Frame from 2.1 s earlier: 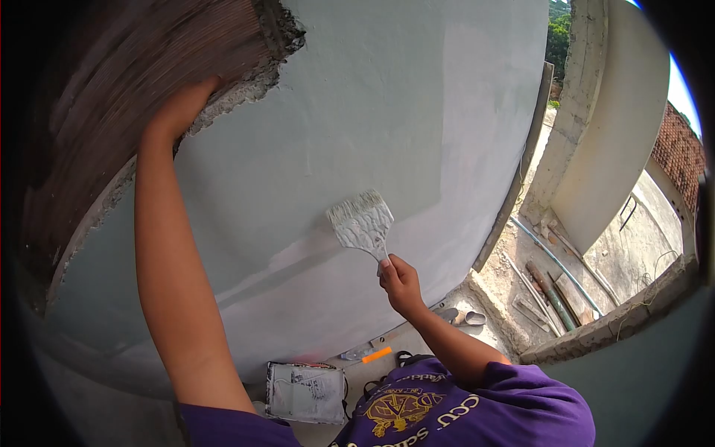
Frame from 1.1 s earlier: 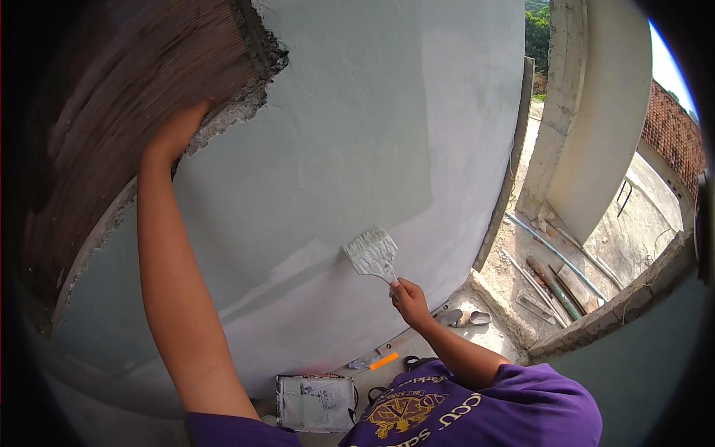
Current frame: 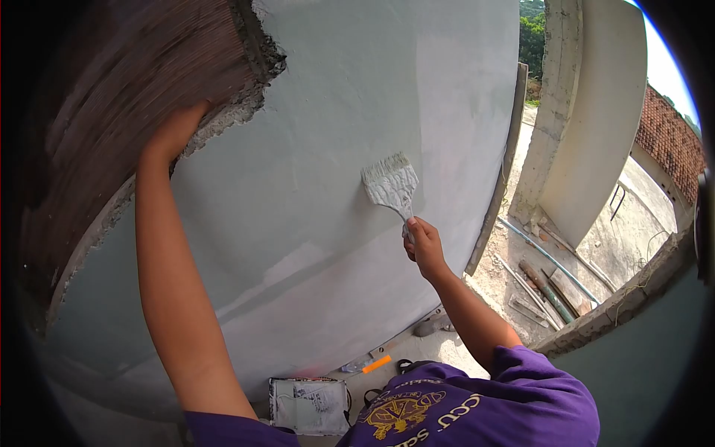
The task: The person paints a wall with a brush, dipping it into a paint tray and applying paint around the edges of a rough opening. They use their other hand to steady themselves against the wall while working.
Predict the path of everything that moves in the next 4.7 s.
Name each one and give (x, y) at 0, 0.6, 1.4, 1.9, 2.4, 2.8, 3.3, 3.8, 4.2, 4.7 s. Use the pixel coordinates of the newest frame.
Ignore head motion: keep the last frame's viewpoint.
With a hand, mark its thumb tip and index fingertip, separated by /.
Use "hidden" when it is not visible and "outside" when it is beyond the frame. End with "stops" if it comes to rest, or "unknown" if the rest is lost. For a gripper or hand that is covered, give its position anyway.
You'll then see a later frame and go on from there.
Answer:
wide white paintbrush: (394, 190) (398, 197) (401, 246) (403, 246) (348, 234) (348, 242) (342, 244) (341, 240) (350, 251) (353, 255)
right hand: (412, 222)/(407, 241) (418, 227)/(415, 245) (419, 266)/(416, 282) (418, 267)/(418, 282) (372, 266)/(373, 281) (371, 272)/(372, 288) (365, 275)/(368, 290) (362, 271)/(364, 288) (368, 280)/(370, 295) (371, 282)/(372, 296)

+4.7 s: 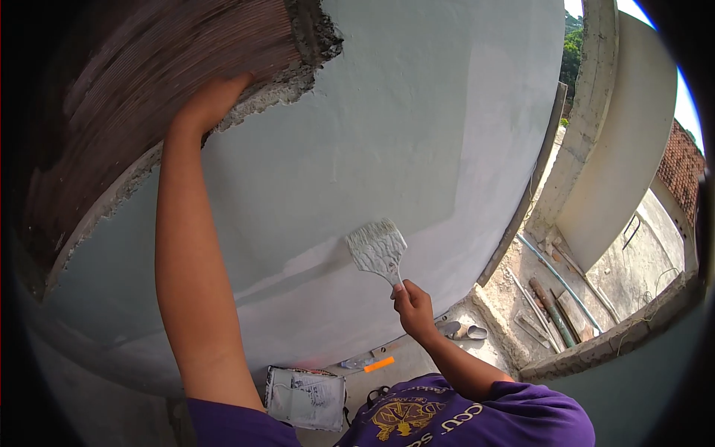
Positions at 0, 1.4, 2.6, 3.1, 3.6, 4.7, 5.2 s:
wide white paintbrush: (381, 255) (380, 260) (379, 249) (378, 247) (382, 253) (367, 231) (363, 234)
right hand: (397, 285)/(395, 299) (395, 288)/(394, 301) (395, 285)/(397, 295) (395, 283)/(398, 295) (397, 289)/(399, 295) (372, 272)/(386, 263) (366, 271)/(378, 267)

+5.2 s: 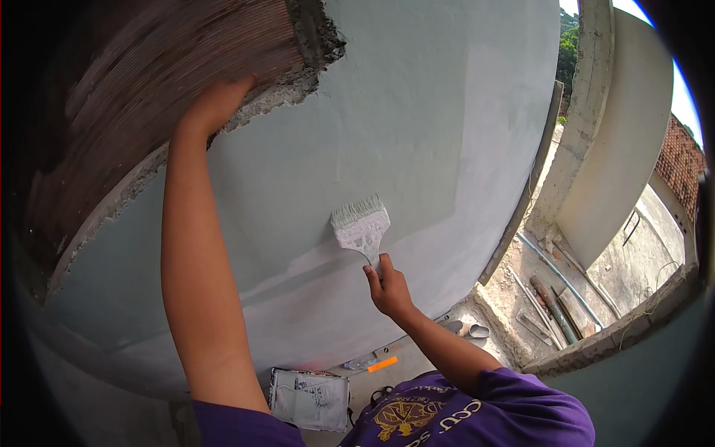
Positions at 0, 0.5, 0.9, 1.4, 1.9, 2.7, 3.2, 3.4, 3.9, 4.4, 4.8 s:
wide white paintbrush: (363, 232) (366, 245) (386, 249) (373, 241) (379, 226) (384, 228) (389, 243) (384, 226) (387, 249) (384, 242) (386, 234)
right hand: (367, 269)/(378, 264) (375, 281)/(387, 280) (392, 287)/(401, 288) (390, 273)/(386, 285) (397, 265)/(394, 277) (402, 266)/(398, 279) (406, 278)/(401, 290) (403, 262)/(398, 276) (404, 280)/(401, 295) (401, 271)/(398, 287) (405, 267)/(402, 284)

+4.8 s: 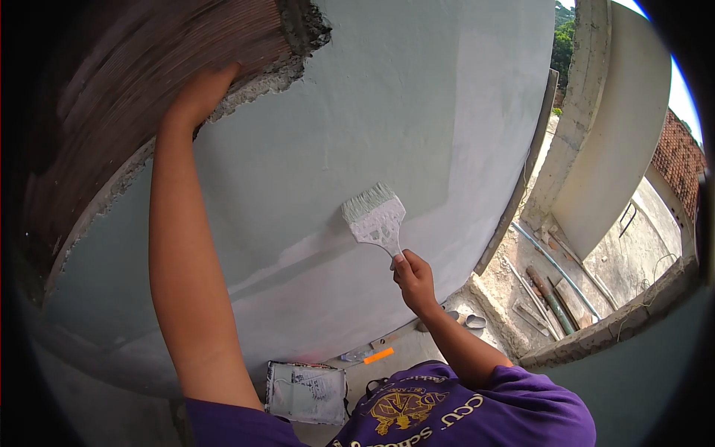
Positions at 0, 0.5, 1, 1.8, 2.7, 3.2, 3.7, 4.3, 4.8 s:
wide white paintbrush: (379, 222) (383, 236) (383, 240) (379, 222) (384, 241) (381, 251) (379, 241) (380, 246) (376, 229)
right hand: (398, 257)/(396, 274) (403, 267)/(402, 282) (403, 268)/(402, 283) (401, 257)/(399, 272) (403, 271)/(404, 286) (400, 279)/(401, 293) (397, 271)/(397, 282) (398, 273)/(399, 287) (396, 262)/(394, 276)

